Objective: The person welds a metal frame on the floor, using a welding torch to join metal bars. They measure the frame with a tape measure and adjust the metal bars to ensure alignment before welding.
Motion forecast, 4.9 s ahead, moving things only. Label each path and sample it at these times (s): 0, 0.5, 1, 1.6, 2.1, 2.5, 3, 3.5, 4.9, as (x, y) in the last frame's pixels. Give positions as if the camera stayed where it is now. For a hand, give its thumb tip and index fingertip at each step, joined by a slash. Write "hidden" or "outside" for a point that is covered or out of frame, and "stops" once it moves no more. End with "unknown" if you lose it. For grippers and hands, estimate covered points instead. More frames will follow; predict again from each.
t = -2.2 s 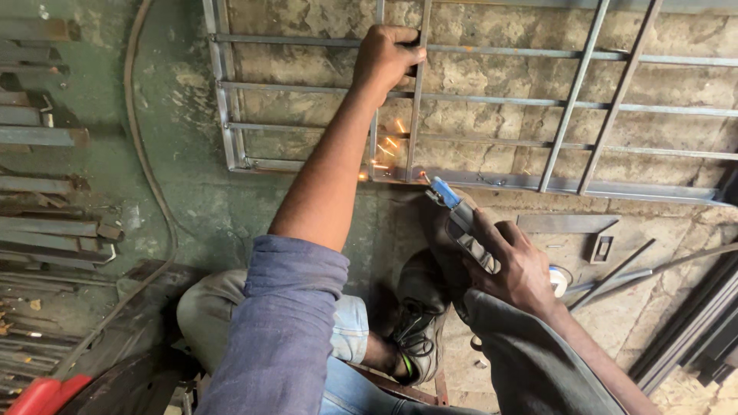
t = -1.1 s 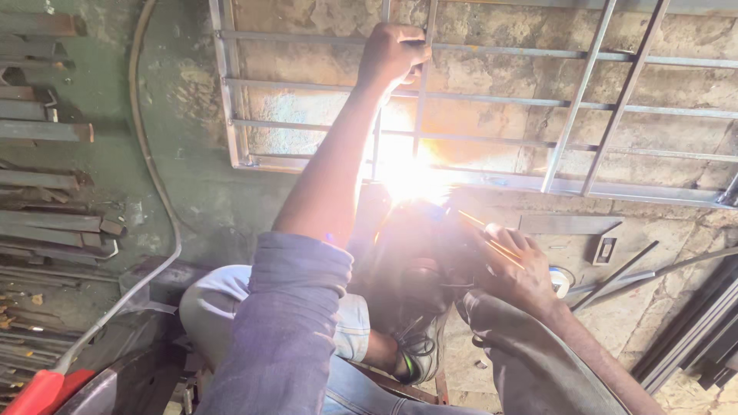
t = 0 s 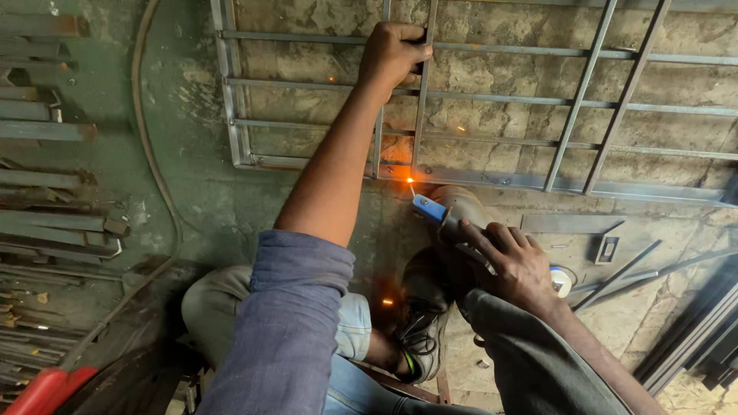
blue and black welding electrode holder: (453, 227) (456, 229) (456, 220) (536, 168) (529, 16) (486, 12) (486, 12) (485, 10) outside
left hand: (427, 49)/(421, 32) (427, 45)/(419, 33) (428, 48)/(424, 34) (428, 44)/(421, 30) (425, 43)/(414, 25) (426, 41)/(414, 25) (423, 37)/(408, 24) (419, 32)/(409, 20) (419, 36)/(415, 25)
right hand: (474, 264)/(465, 222) (477, 268)/(463, 219) (476, 268)/(470, 216) (517, 218)/(558, 160) (514, 77)/outside (477, 69)/outside (474, 62)/outside (471, 67)/outside (471, 65)/outside

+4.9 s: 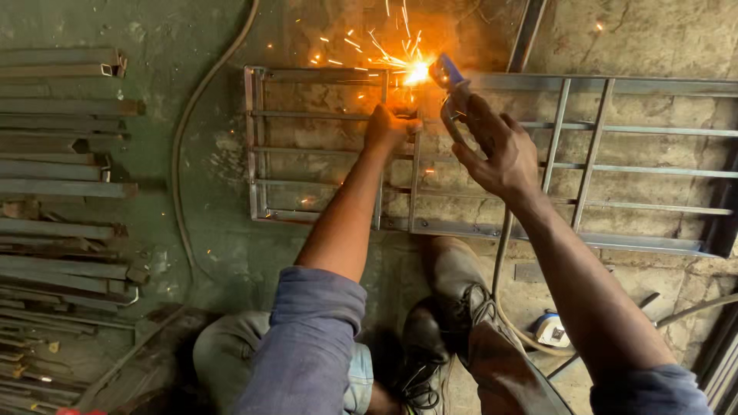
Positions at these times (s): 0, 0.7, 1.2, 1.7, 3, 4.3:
blue and black welding electrode holder: (461, 101) (713, 317) outside (646, 412) (631, 380) (631, 380)
left hand: (417, 123)/(414, 114) (409, 120)/(408, 109) (357, 278)/(358, 264) (382, 326)/(379, 310) (408, 367)/(409, 339) outside
right hand: (459, 150)/(480, 95) (720, 337)/(701, 331) outside outside (557, 378)/(569, 360) (550, 400)/(576, 383)

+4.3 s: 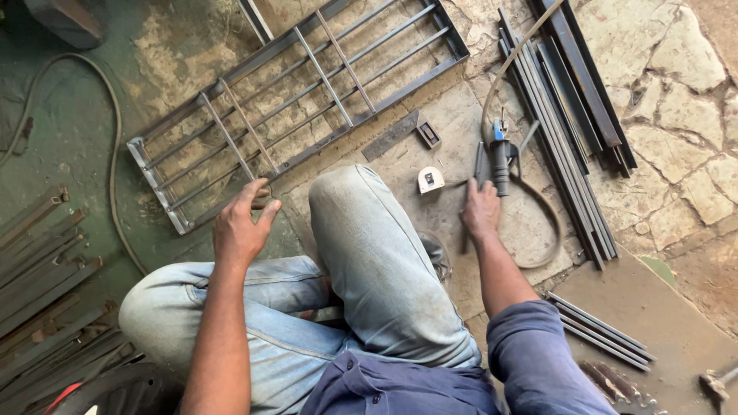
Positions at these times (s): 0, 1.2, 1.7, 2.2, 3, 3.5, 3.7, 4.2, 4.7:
white and blue tape measure: (430, 180) (334, 130) (266, 115) (244, 64) (268, 63) (272, 66) (272, 68) (271, 66) (303, 143)
short brownish metal crossbar: (346, 61) (346, 61) (346, 61) (346, 61) (333, 48) (335, 51) (337, 52) (335, 49) (324, 40)
left hand: (278, 205)/(263, 181) (306, 148)/(273, 81) (261, 86)/(256, 65) (242, 34)/(241, 36) (258, 36)/(255, 39) (259, 38)/(257, 42) (259, 41)/(257, 45) (258, 36)/(257, 42) (297, 107)/(295, 106)
right hand: (467, 207)/(470, 179) (293, 98)/(298, 85) outside/(351, 32) (338, 17)/(352, 5) (321, 40)/(323, 28) (325, 42)/(326, 33) (327, 45)/(329, 37) (326, 47)/(332, 30) (354, 103)/(364, 87)

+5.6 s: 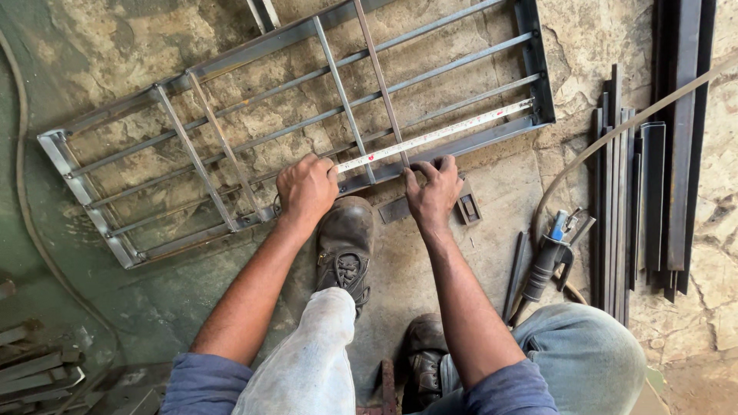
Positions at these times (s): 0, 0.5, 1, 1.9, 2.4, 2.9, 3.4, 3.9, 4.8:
blue and black welding electrode holder: (550, 256) (550, 256) (550, 256) (550, 256) (550, 256) (550, 256) (550, 256) (550, 256) (564, 262)
white and blue tape measure: (325, 172) (323, 174) (324, 171) (282, 69) (281, 65) (308, 156) (324, 171) (324, 174) (307, 269)
short brownish metal crossbar: (383, 84) (381, 88) (385, 88) (382, 91) (383, 91) (382, 93) (382, 92) (382, 91) (396, 95)
left hand: (334, 170)/(328, 168) (331, 173)/(326, 172) (330, 171)/(326, 173) (293, 67)/(288, 67) (288, 62)/(284, 77) (319, 155)/(314, 150) (332, 171)/(327, 170) (332, 172)/(326, 171) (330, 248)/(311, 228)
right hand: (406, 173)/(412, 166) (405, 176)/(413, 168) (408, 175)/(415, 169) (404, 175)/(412, 168) (406, 177)/(414, 170) (404, 176)/(412, 170) (404, 176)/(412, 170) (405, 176)/(413, 170) (550, 283)/(569, 268)

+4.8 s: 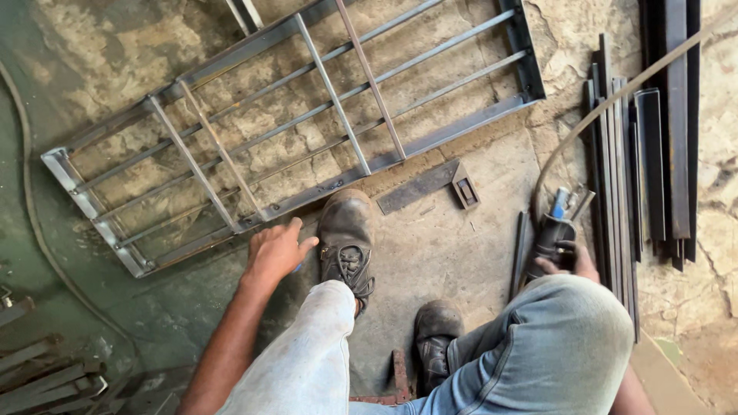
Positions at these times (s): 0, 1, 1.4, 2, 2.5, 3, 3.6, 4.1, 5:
blue and black welding electrode holder: (552, 236) (674, 179) (540, 197) (475, 211) (506, 198) (448, 168) (416, 213) (407, 212) (406, 217)
white and blue tape measure: (293, 261) (263, 254) (251, 251) stops
steel try square: (430, 184) (430, 184) (432, 188) (441, 194) outside hidden hidden hidden hidden
short brownish metal crossbar: (370, 76) (370, 76) (370, 76) (370, 76) (370, 76) (370, 76) (356, 85) (355, 83) (359, 89)
left hand: (317, 240)/(298, 222) (381, 123)/(352, 55) (407, 229)/(415, 187) (418, 216)/(422, 194) outside (309, 65)/(292, 43) (365, 115)/(338, 52) (369, 121)/(340, 53) (351, 109)/(347, 57)
right hand: (541, 259)/(559, 243) (689, 210)/(690, 197) (534, 221)/(542, 178) (454, 231)/(469, 205) (493, 208)/(509, 184) (414, 191)/(438, 168) (392, 232)/(415, 214) (388, 233)/(419, 203) (387, 237)/(406, 210)

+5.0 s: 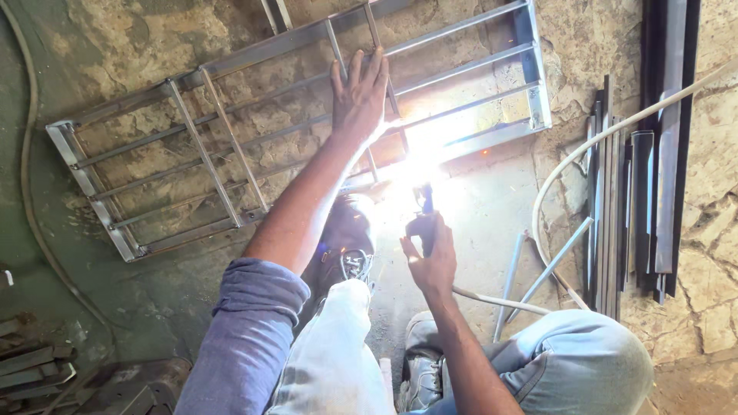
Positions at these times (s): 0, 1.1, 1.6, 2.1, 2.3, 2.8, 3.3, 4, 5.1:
blue and black welding electrode holder: (423, 222) (506, 23) outside outside outside outside outside (584, 213) (561, 191)
white and blue tape measure: (258, 241) (258, 241) (258, 241) (258, 241) (258, 241) (258, 241) (258, 241) (258, 241) (55, 322)
short brownish metal crossbar: (389, 88) (382, 62) (371, 46) (366, 45) (366, 42) (357, 36) (365, 44) (392, 177) (392, 177)
left hand: (378, 106)/(384, 53) (395, 108)/(378, 36) (398, 98)/(376, 25) (398, 98)/(378, 29) (388, 79)/(383, 37) (398, 90)/(379, 24) (400, 99)/(381, 24) (312, 246)/(300, 219) (62, 410)/outside
right hand: (402, 240)/(425, 215) (476, 53)/outside (406, 7)/outside (397, 13)/outside (399, 1)/outside (399, 8)/outside (564, 33)/outside (601, 226)/(586, 200) (568, 179)/(583, 145)

